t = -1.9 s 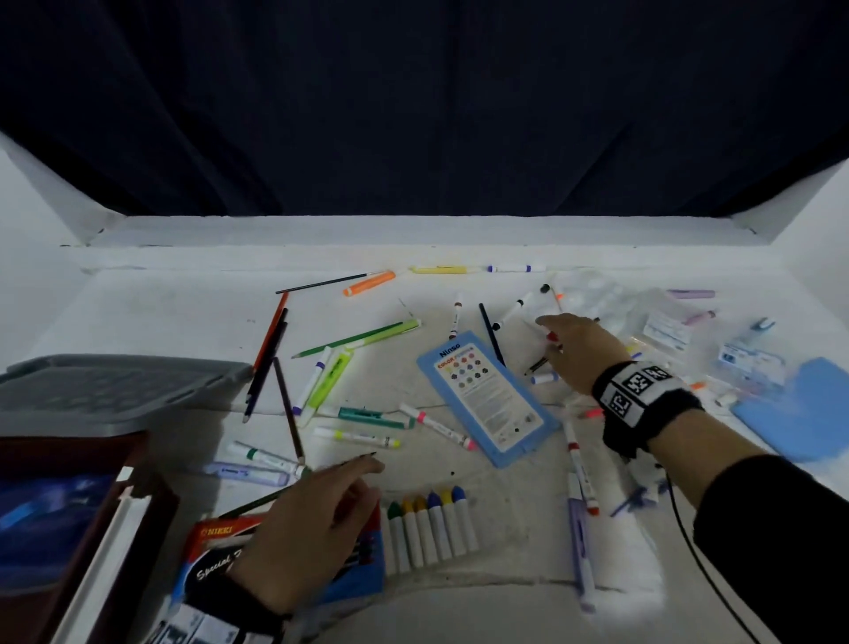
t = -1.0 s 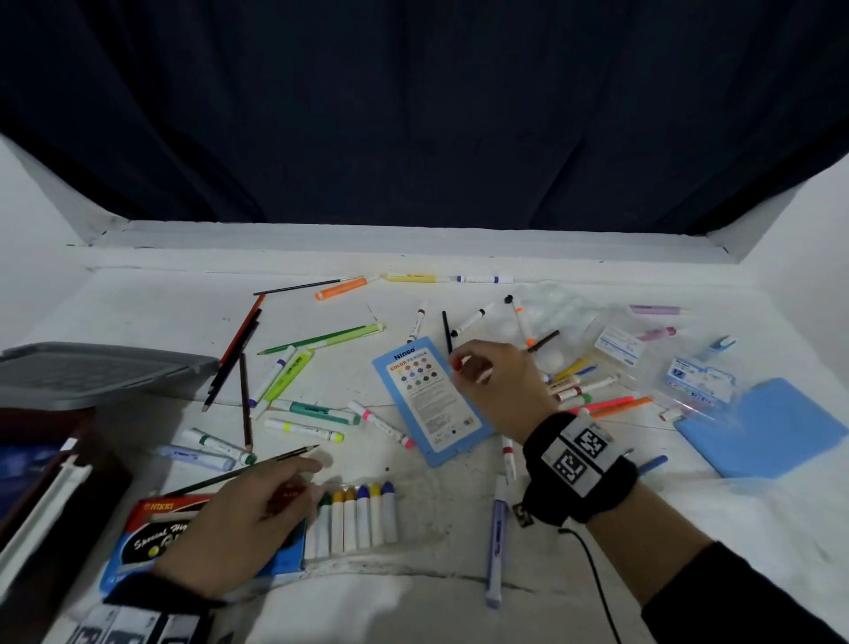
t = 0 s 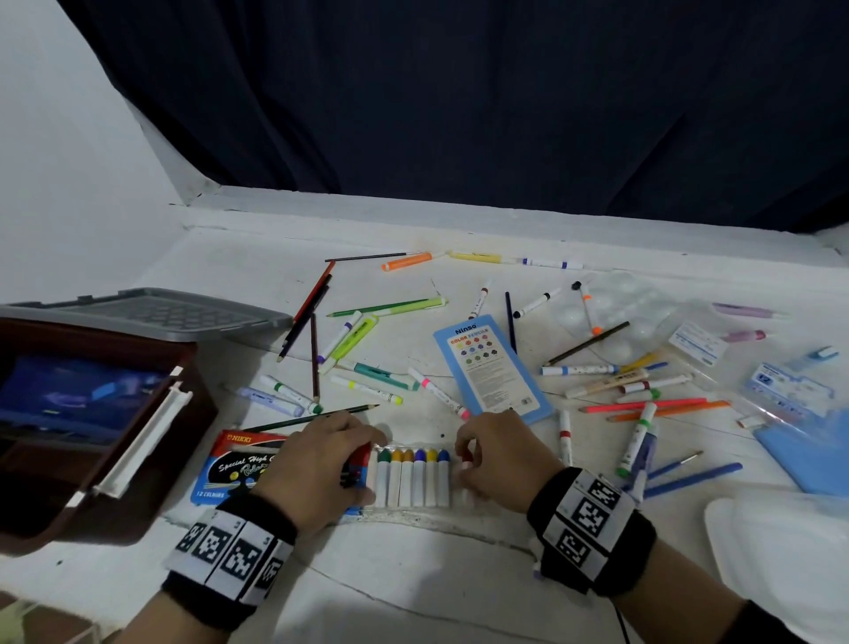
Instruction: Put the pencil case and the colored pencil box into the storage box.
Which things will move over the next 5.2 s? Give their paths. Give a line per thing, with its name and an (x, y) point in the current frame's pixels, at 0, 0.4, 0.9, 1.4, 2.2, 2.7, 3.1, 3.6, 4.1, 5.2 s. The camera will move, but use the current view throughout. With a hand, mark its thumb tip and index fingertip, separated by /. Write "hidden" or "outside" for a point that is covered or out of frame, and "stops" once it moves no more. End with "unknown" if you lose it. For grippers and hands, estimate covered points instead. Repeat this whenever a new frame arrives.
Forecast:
transparent plastic box: (789, 558) (789, 558) (789, 558) (789, 558) (789, 558) (789, 558) (789, 558) (802, 567) (751, 560) (716, 540)
left hand: (376, 492)/(389, 436) (376, 491)/(388, 436) (377, 492)/(388, 436) (379, 489)/(394, 430) (379, 490)/(398, 432) (479, 424)/(499, 391) (552, 427)/(553, 390) (619, 466)/(594, 434) (705, 527)/(696, 480) (650, 526)/(683, 498)
right hand: (450, 473)/(455, 454) (445, 481)/(457, 461) (452, 484)/(463, 456) (455, 467)/(464, 456) (449, 468)/(456, 452) (683, 427)/(680, 424) (816, 506)/(816, 486) outside (825, 519)/(813, 492) (689, 397)/(664, 398)

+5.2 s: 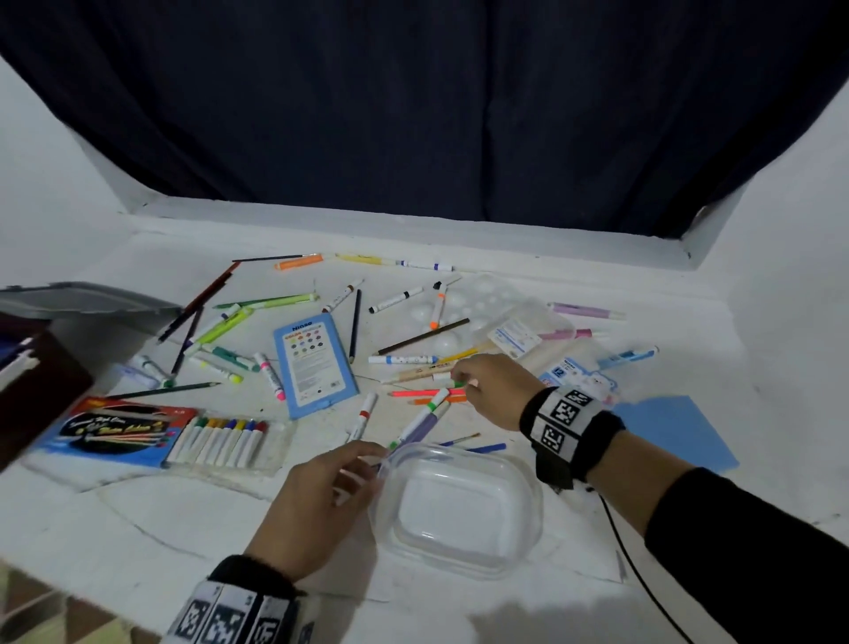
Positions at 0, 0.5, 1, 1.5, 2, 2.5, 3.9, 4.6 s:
green-capped paint tube: hidden hidden (472, 318) (521, 183) (506, 61) (531, 23) outside outside
dark brown-capped paint tube: (442, 283) (442, 283) (442, 283) (443, 278) (435, 279) (423, 279) (235, 438) (261, 436)
left hand: (370, 487)/(392, 462) (381, 485)/(388, 451) (393, 397)/(405, 378) (440, 276)/(450, 277) (445, 283)/(448, 282) (428, 289)/(430, 269) (230, 440)/(241, 431) (248, 462)/(270, 439)
right hand: (467, 383)/(454, 384) (469, 382)/(458, 381) (504, 340)/(491, 338) (566, 337)/(563, 325) (560, 307)/(555, 309) (551, 327)/(533, 313) (249, 453)/(245, 448) (252, 458)/(258, 446)

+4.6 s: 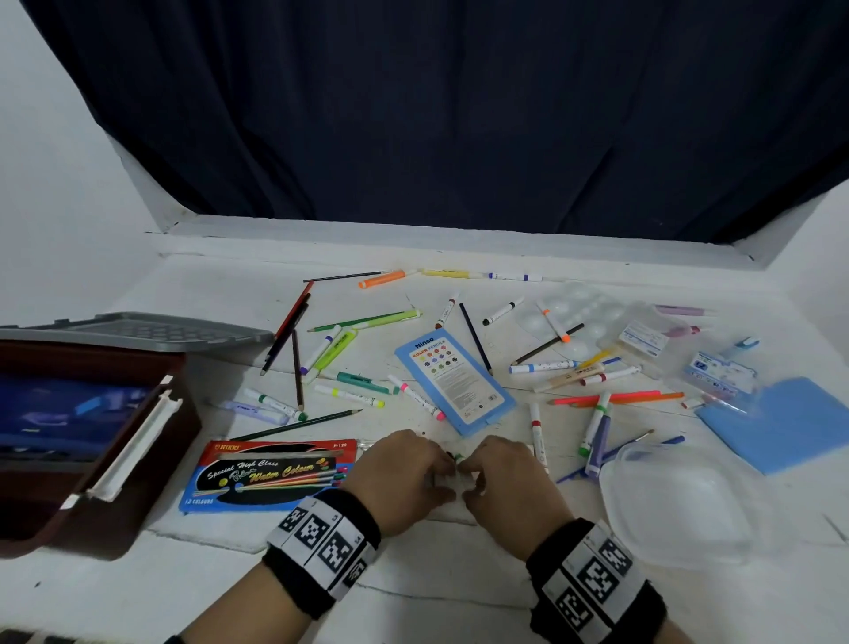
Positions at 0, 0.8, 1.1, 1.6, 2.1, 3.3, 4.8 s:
red and blue water colour box: (271, 475) (271, 475) (278, 474) (318, 488) (335, 494) (285, 407) (4, 494)
clear tray of paint tubes: (423, 465) (423, 465) (414, 473) (412, 488) (414, 497) hidden hidden
green-capped paint tube: (463, 462) (422, 492) (360, 533) (360, 533) hidden hidden hidden
left hand: (460, 488)/(460, 462) (405, 472)/(414, 430) (328, 514)/(328, 430) (370, 527)/(369, 454) (312, 496)/(293, 441) (143, 444)/(154, 383) outside
right hand: (461, 483)/(457, 469) (457, 454)/(459, 437) (451, 477)/(463, 447) (427, 475)/(419, 453) (417, 488)/(416, 458) (272, 485)/(295, 385) outside/(63, 479)

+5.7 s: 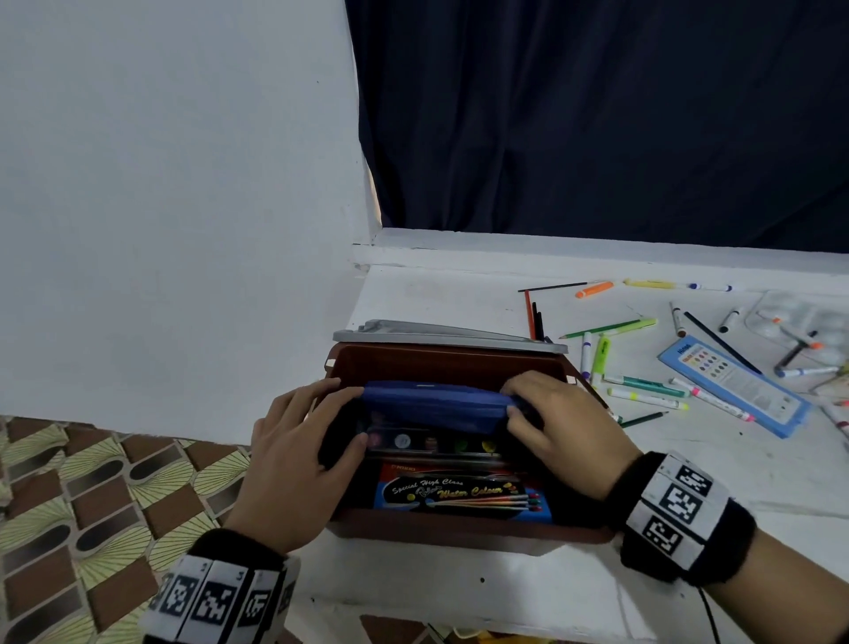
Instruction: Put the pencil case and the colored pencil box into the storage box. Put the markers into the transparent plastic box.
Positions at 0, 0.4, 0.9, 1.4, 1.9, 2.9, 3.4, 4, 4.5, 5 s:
blue pencil case: (438, 404) (455, 472) (441, 486) (460, 461) (433, 484) (503, 487) stops
left hand: (361, 437)/(362, 393) (376, 447)/(388, 431) (385, 448)/(391, 454) (386, 436)/(392, 392) (374, 444)/(385, 433) (547, 434)/(550, 401) outside/(848, 452) outside outside outside
right hand: (505, 409)/(504, 410) (507, 429)/(501, 446) (495, 472)/(491, 476) (510, 418)/(484, 409) (484, 498)/(494, 498) (668, 416)/(666, 398) outside outside outside outside

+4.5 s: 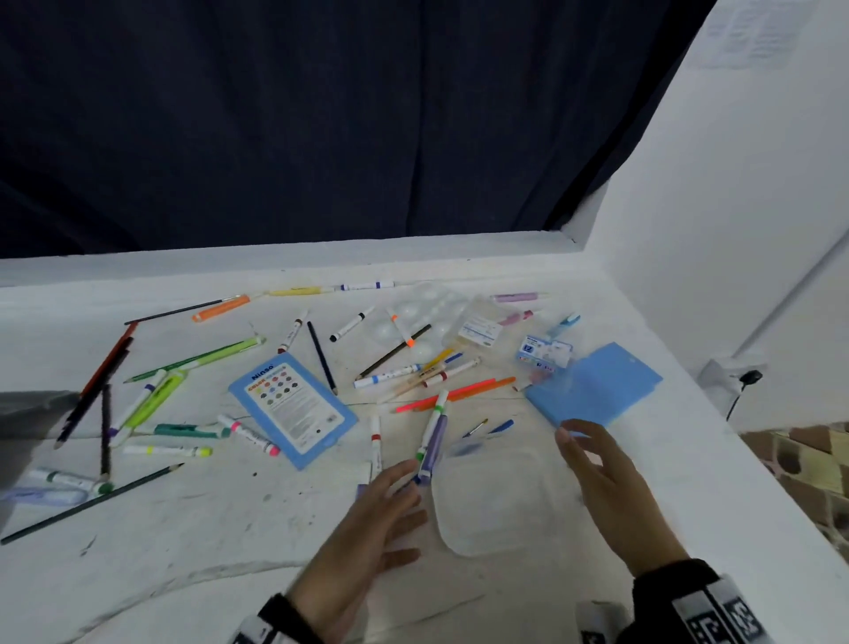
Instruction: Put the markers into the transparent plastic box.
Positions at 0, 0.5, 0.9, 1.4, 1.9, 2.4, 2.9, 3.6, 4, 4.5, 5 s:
transparent plastic box: (501, 494) (484, 482) (364, 494) (224, 553) (210, 556) stops
purple and white marker: (363, 486) (363, 486) (363, 486) (363, 486) (360, 521) (290, 439) (256, 504) (258, 496) (251, 507) (237, 526) (228, 527)
lavender marker: (42, 497) (42, 497) (42, 497) (42, 497) (42, 497) (57, 498) (72, 491) (132, 540) (192, 538) (222, 543) (206, 546)
left hand: (417, 476)/(422, 458) (431, 501)/(433, 464) (273, 523)/(280, 474) (110, 581)/(136, 535) (119, 537)/(141, 507) (41, 516)/(65, 490) (62, 498)/(84, 480) (135, 518)/(121, 521) (166, 537)/(171, 532) (189, 591)/(169, 564) (180, 515)/(194, 493)
right hand: (563, 432)/(556, 428) (551, 435)/(530, 426) (433, 454)/(415, 433) (276, 506)/(274, 480) (323, 528)/(339, 496) (282, 470)/(272, 446) (251, 511)/(235, 503) (256, 509)/(236, 497) (262, 513)/(242, 508) (245, 515)/(229, 514) (400, 439)/(384, 434)

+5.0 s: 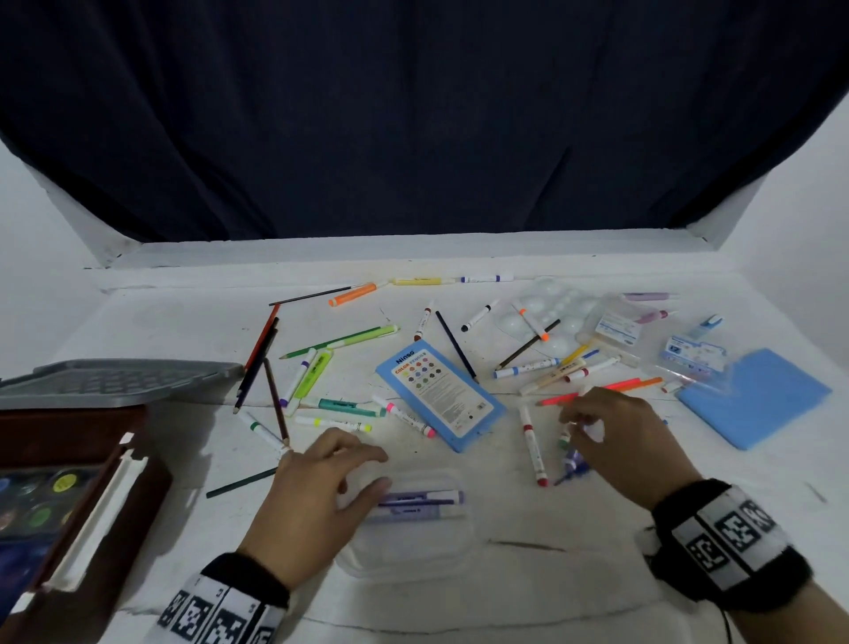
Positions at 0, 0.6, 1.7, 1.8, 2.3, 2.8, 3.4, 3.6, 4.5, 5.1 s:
purple marker: (574, 455) (567, 443) (513, 427) (506, 432) (469, 458) (433, 499) (407, 530) stops
teal marker: (345, 406) (345, 406) (369, 409) (370, 406) (347, 387) (362, 533) (404, 545) stops
left hand: (391, 482)/(392, 464) (380, 479)/(381, 465) (372, 413)/(369, 400) (373, 409)/(370, 397) (344, 357)/(329, 355) (344, 530)/(355, 517) (388, 537)/(382, 515) (387, 543)/(379, 521) (352, 490)/(358, 465) (346, 491)/(353, 465)
right hand: (575, 431)/(560, 425) (566, 448)/(550, 432) (534, 418)/(537, 397) (526, 425)/(526, 413) (482, 446)/(476, 429) (448, 483)/(438, 473) (424, 509)/(428, 506) (420, 512)/(429, 512) (551, 380)/(538, 372) (551, 386)/(531, 374)

